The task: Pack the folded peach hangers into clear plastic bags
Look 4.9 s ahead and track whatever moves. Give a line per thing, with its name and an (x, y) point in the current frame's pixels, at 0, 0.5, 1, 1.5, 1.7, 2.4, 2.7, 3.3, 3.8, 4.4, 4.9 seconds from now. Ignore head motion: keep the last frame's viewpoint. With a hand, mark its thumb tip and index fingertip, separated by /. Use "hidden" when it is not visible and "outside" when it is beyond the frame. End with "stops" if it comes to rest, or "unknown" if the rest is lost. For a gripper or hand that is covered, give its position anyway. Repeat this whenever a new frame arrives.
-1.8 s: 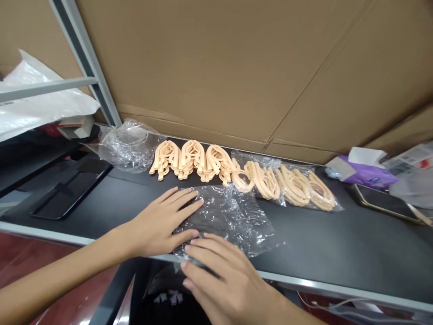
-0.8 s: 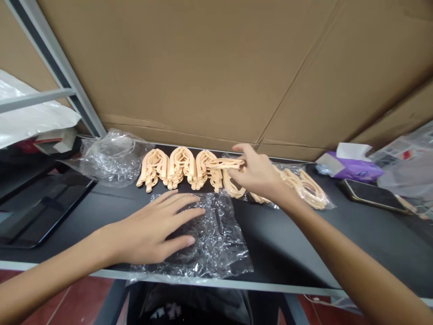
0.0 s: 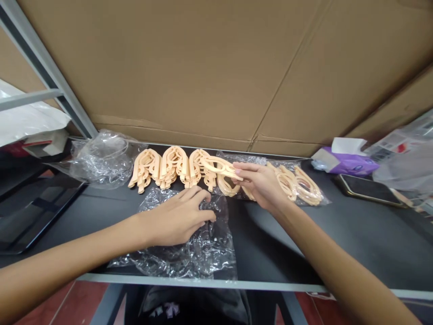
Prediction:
clear plastic bag: (189, 239) (194, 258) (194, 259) (203, 260) (200, 259) (187, 253) (187, 250) (194, 245) (189, 245) stops
folded peach hanger: (222, 168) (232, 211) (210, 217) (212, 221) (202, 220) (187, 219) (180, 219) (179, 216) stops
left hand: (202, 219)/(209, 223) (209, 210)/(212, 216) (202, 220)/(208, 202) (172, 265)/(182, 214) (173, 262)/(183, 210) (170, 257)/(188, 209) (171, 256)/(190, 211) (172, 258)/(191, 210) (170, 254)/(187, 217) stops
right hand: (233, 171)/(232, 168) (243, 210)/(239, 203) (225, 212)/(224, 206) (231, 223)/(225, 210) (219, 226)/(212, 208) (219, 228)/(208, 222) (211, 238)/(195, 220) (222, 204)/(210, 205) (214, 169)/(211, 163) (184, 179)/(194, 164) (202, 179)/(209, 161)

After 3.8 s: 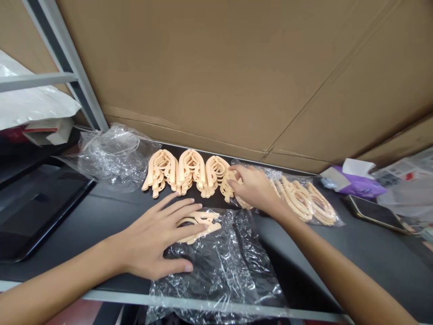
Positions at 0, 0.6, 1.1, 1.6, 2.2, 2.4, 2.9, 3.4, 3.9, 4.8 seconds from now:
clear plastic bag: (213, 262) (214, 262) (213, 264) (211, 264) (209, 263) (207, 266) (208, 263) (205, 264) (201, 265) (211, 262)
folded peach hanger: (218, 173) (215, 174) (223, 176) (249, 185) (266, 257) (254, 258) (254, 259) (215, 266) (190, 274) (189, 272)
left hand: (191, 271)/(209, 229) (191, 272)/(209, 228) (190, 272)/(209, 230) (189, 267)/(210, 228) (189, 260)/(209, 226) (189, 263)/(208, 225) (188, 264)/(208, 225) (189, 265)/(207, 224) (188, 269)/(206, 226) (191, 260)/(205, 224)
right hand: (233, 178)/(228, 171) (203, 186)/(212, 170) (222, 188)/(228, 169) (260, 201)/(258, 171) (297, 282)/(267, 235) (287, 281)/(259, 236) (281, 277)/(255, 239) (247, 283)/(236, 241) (232, 292)/(220, 246) (224, 188)/(227, 166)

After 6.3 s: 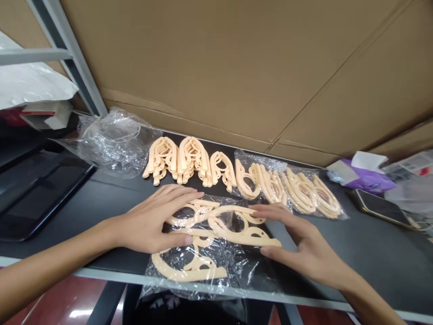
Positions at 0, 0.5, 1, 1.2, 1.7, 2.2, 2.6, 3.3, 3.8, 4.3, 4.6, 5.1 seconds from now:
clear plastic bag: (210, 249) (209, 244) (212, 238) (212, 238) (207, 237) (206, 238) (207, 240) (206, 238) (205, 236) (200, 232) stops
folded peach hanger: (191, 214) (188, 214) (190, 208) (189, 208) (189, 207) (191, 206) stops
folded peach hanger: (188, 255) (188, 255) (192, 248) (193, 248) (189, 247) (188, 249) (188, 249) (187, 249) (188, 246) stops
folded peach hanger: (242, 226) (226, 217) (209, 209) (209, 209) (196, 214) (194, 218) (194, 219) (193, 218) (194, 217) (192, 213) stops
folded peach hanger: (222, 169) (222, 169) (222, 169) (222, 169) (222, 169) (222, 169) (219, 167) (221, 168) (264, 198) (259, 242) (245, 239) (248, 230)
left hand: (191, 242)/(203, 197) (191, 240)/(202, 197) (193, 232)/(198, 192) (193, 232)/(199, 194) (194, 233)/(200, 196) (193, 234)/(209, 205) (191, 232)/(204, 204) (192, 233)/(206, 202) (191, 229)/(201, 197) (188, 224)/(195, 188) (187, 224)/(196, 190) (192, 228)/(200, 196)
right hand: (260, 246)/(253, 219) (242, 236)/(251, 213) (229, 224)/(232, 191) (231, 222)/(235, 188) (220, 220)/(227, 194) (243, 189)/(238, 189) (210, 178)/(223, 155) (217, 175)/(228, 149) (275, 214)/(276, 176) (286, 262)/(273, 221) (273, 256)/(254, 215) (277, 242)/(266, 215)

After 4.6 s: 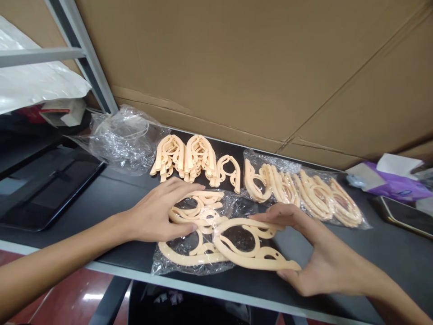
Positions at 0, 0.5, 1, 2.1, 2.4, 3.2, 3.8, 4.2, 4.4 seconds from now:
clear plastic bag: (203, 235) (204, 235) (201, 242) (202, 251) (201, 251) (201, 252) (193, 254) stops
folded peach hanger: (191, 246) (192, 245) (184, 249) (178, 252) (177, 252) (178, 253) (169, 256) stops
folded peach hanger: (197, 214) (197, 214) (198, 215) (200, 218) (199, 219) (199, 221) (195, 225) stops
folded peach hanger: (253, 244) (256, 234) (218, 244) (202, 264) (202, 263) (200, 264) (167, 268) (166, 266) (167, 264)
left hand: (193, 224)/(203, 190) (197, 228)/(207, 196) (200, 219)/(208, 195) (196, 219)/(204, 195) (197, 215)/(204, 193) (195, 203)/(201, 190) (195, 203)/(200, 190) (196, 215)/(202, 195) (195, 218)/(201, 197)
right hand: (282, 263)/(263, 219) (287, 249)/(277, 219) (248, 262)/(243, 230) (224, 226)/(223, 222) (232, 240)/(231, 228) (234, 249)/(232, 252) (212, 244)/(218, 258) (224, 235)/(233, 250) (253, 192)/(250, 196)

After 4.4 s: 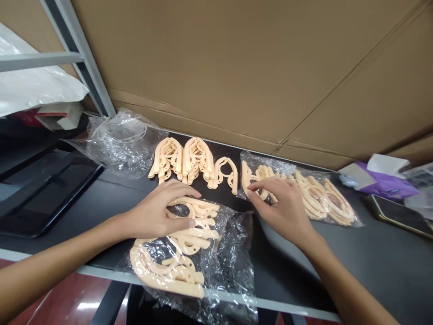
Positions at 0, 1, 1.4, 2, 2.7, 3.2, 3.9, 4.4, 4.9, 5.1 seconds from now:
clear plastic bag: (195, 255) (196, 253) (196, 253) (197, 257) (196, 259) (193, 257) (210, 259) (195, 267) (170, 274) (169, 269)
folded peach hanger: (193, 209) (196, 208) (196, 210) (193, 212) (195, 212) (194, 213) (206, 211) (192, 219) (174, 222) (173, 219)
folded peach hanger: (168, 256) (171, 258) (170, 256) (169, 257) (169, 259) (168, 258) (186, 259) (168, 269) (142, 276) (141, 272)
folded peach hanger: (194, 227) (196, 224) (195, 225) (193, 226) (192, 226) (192, 226) (203, 225) (189, 233) (169, 236) (169, 233)
folded peach hanger: (166, 267) (170, 268) (169, 268) (168, 270) (167, 271) (166, 269) (185, 269) (166, 281) (138, 288) (137, 285)
folded peach hanger: (225, 173) (229, 171) (227, 182) (224, 183) (226, 186) (228, 186) (228, 186) (226, 185) (226, 206) (236, 229)
left hand: (194, 220)/(200, 199) (196, 219)/(201, 201) (192, 226)/(201, 199) (186, 241)/(202, 205) (190, 232)/(201, 205) (185, 230)/(200, 209) (188, 233)/(201, 206) (172, 245)/(188, 213) (152, 245)/(172, 214) (150, 242)/(170, 212)
right hand: (251, 194)/(248, 197) (230, 184)/(226, 183) (233, 188)/(227, 190) (229, 193)/(224, 194) (239, 191)/(233, 199) (246, 223)/(242, 229) (264, 209)/(259, 219) (221, 207)/(212, 196) (234, 240)/(223, 235) (254, 262)/(244, 260)

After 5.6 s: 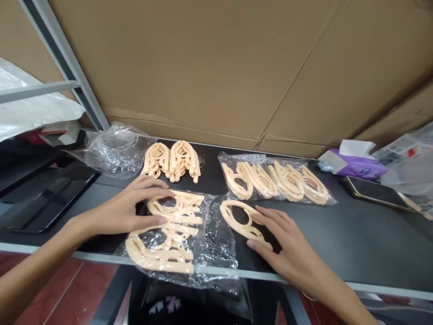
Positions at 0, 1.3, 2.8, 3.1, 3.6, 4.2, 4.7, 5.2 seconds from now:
clear plastic bag: (183, 237) (180, 235) (173, 232) (180, 226) (194, 240) (199, 233) (199, 231) (199, 250)
folded peach hanger: (176, 203) (179, 203) (170, 201) (170, 199) (165, 225) (173, 222) (175, 232) (174, 260)
folded peach hanger: (161, 244) (168, 243) (155, 245) (163, 239) (199, 252) (209, 241) (214, 243) (219, 263)
folded peach hanger: (174, 215) (175, 215) (167, 215) (169, 212) (174, 230) (180, 226) (182, 236) (181, 263)
folded peach hanger: (158, 253) (167, 253) (153, 255) (163, 249) (205, 258) (214, 245) (219, 246) (225, 266)
folded peach hanger: (245, 223) (218, 241) (161, 238) (168, 232) (194, 249) (205, 238) (210, 240) (215, 260)
left hand: (162, 222)/(174, 198) (153, 224)/(169, 200) (152, 231)/(168, 206) (161, 229)/(171, 204) (196, 192)/(192, 176) (206, 186)/(204, 190) (205, 189)/(198, 197) (184, 204)/(185, 204)
right hand: (251, 240)/(250, 218) (232, 253)/(227, 223) (183, 250)/(195, 225) (223, 231)/(229, 211) (241, 203)/(239, 193) (238, 197)/(238, 206) (239, 207)/(236, 198) (220, 208)/(214, 204)

